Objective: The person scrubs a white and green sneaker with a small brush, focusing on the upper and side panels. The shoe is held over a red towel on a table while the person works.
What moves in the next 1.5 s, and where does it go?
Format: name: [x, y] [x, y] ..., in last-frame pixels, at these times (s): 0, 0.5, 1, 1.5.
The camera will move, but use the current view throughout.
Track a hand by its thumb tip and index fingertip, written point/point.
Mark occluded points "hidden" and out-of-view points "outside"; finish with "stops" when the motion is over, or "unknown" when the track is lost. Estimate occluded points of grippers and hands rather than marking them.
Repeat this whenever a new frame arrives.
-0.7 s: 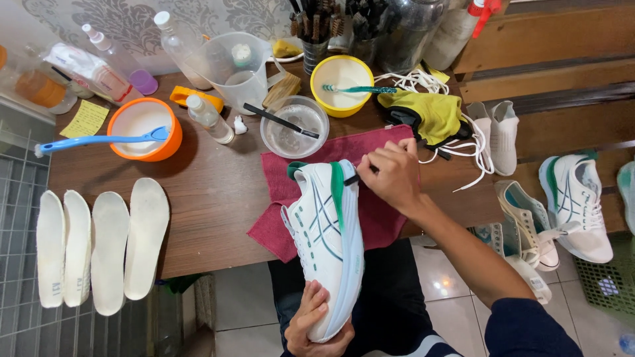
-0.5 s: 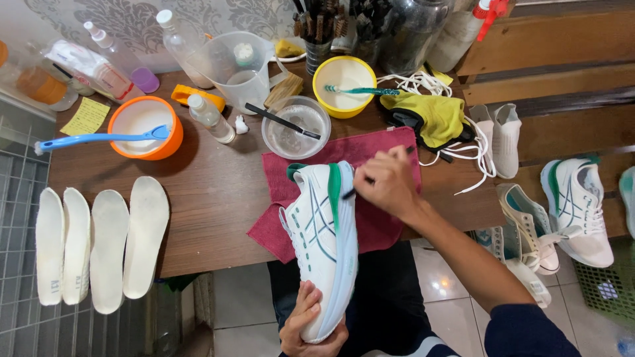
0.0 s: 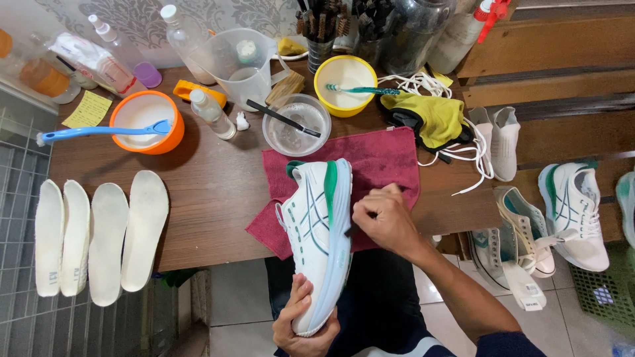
small black brush: [373, 214] [395, 218] [387, 233] [378, 230]
left hand: [337, 310]/[309, 299] [350, 310]/[324, 303] [342, 306]/[317, 300] [337, 306]/[311, 300]
right hand: [356, 207]/[370, 225] [375, 206]/[385, 230] [363, 226]/[374, 247] [358, 224]/[376, 245]

